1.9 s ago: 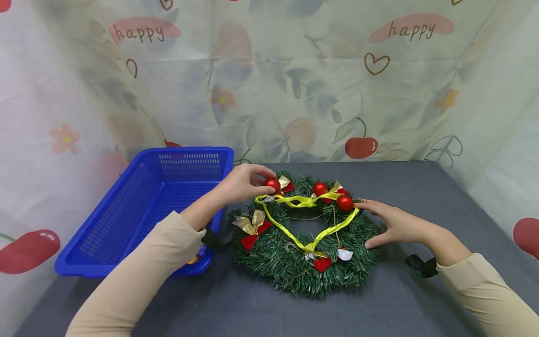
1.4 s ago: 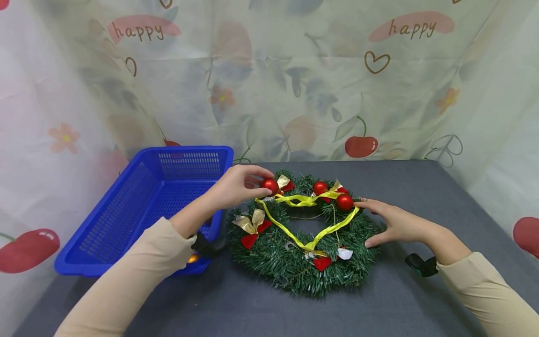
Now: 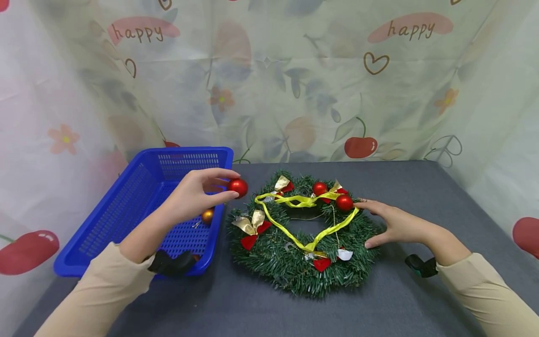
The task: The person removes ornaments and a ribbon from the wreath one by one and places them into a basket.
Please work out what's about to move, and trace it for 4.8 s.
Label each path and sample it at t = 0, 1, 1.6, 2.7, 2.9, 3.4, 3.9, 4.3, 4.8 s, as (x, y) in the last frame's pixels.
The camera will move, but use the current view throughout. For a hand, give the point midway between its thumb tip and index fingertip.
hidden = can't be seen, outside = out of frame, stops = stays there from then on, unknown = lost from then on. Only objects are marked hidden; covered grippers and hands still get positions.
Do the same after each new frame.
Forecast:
red ball ornament: (237, 187) (209, 182) (199, 184) (205, 197) (209, 201) (214, 194) stops
left hand: (240, 186) (212, 179) (204, 182) (209, 194) (209, 192) (213, 174) (264, 186) (302, 202) (314, 190)

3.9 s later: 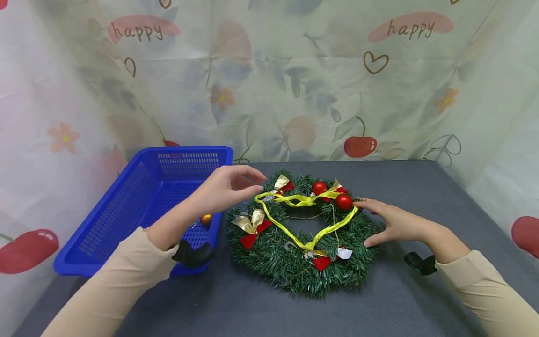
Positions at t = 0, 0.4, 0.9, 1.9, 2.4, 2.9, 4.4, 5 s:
red ball ornament: (319, 188) (319, 188) (319, 188) (320, 188) (320, 186) (315, 180) (298, 189) (270, 188)
left hand: (264, 185) (301, 201) (314, 189) (320, 186) (319, 185) (314, 179) (296, 188) (271, 186)

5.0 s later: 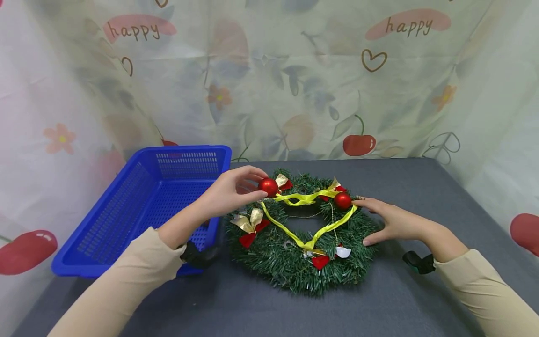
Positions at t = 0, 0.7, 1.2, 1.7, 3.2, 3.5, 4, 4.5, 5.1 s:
red ball ornament: (268, 187) (228, 177) (203, 176) (199, 184) hidden (208, 202) stops
left hand: (269, 186) (228, 176) (205, 175) (201, 183) (256, 181) (291, 196) (323, 201) (339, 200) (341, 200)

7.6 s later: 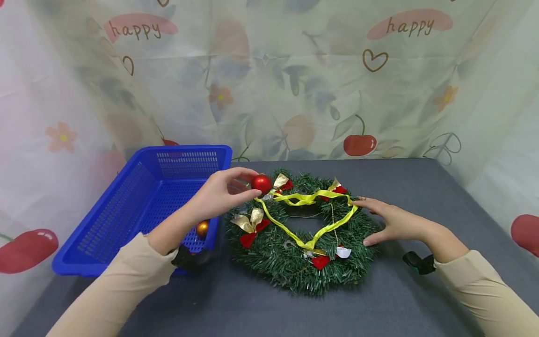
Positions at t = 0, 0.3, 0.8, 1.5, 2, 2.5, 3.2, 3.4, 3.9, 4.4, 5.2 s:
red ball ornament: (261, 184) (239, 179) (207, 174) (197, 184) (198, 193) (190, 187) stops
left hand: (261, 185) (239, 181) (208, 174) (199, 185) (201, 193) (203, 187) (271, 190) (286, 193) (298, 195) (300, 202) (296, 197)

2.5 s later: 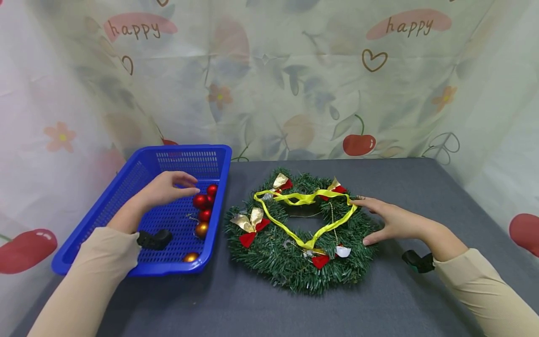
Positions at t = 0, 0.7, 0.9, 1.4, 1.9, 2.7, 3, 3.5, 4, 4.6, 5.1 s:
yellow ribbon: (302, 198) (302, 198) (302, 198) (302, 198) (304, 199) (303, 198) (303, 195) (300, 186) (298, 181) (298, 172) (293, 161)
left hand: (203, 187) (271, 189) (286, 192) (297, 195) (300, 201) (295, 197) (298, 193) (289, 182) (284, 176) (284, 170) (278, 153)

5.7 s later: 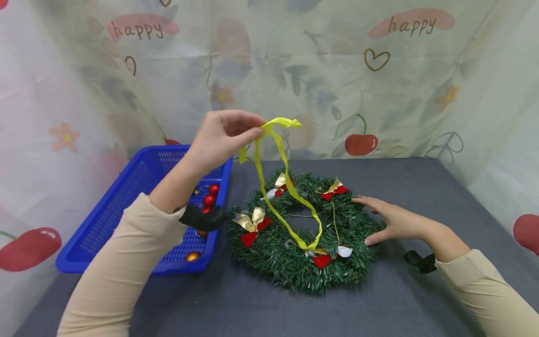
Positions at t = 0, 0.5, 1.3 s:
yellow ribbon: (280, 150) (257, 141) (165, 132)
left hand: (264, 130) (232, 101) (134, 72)

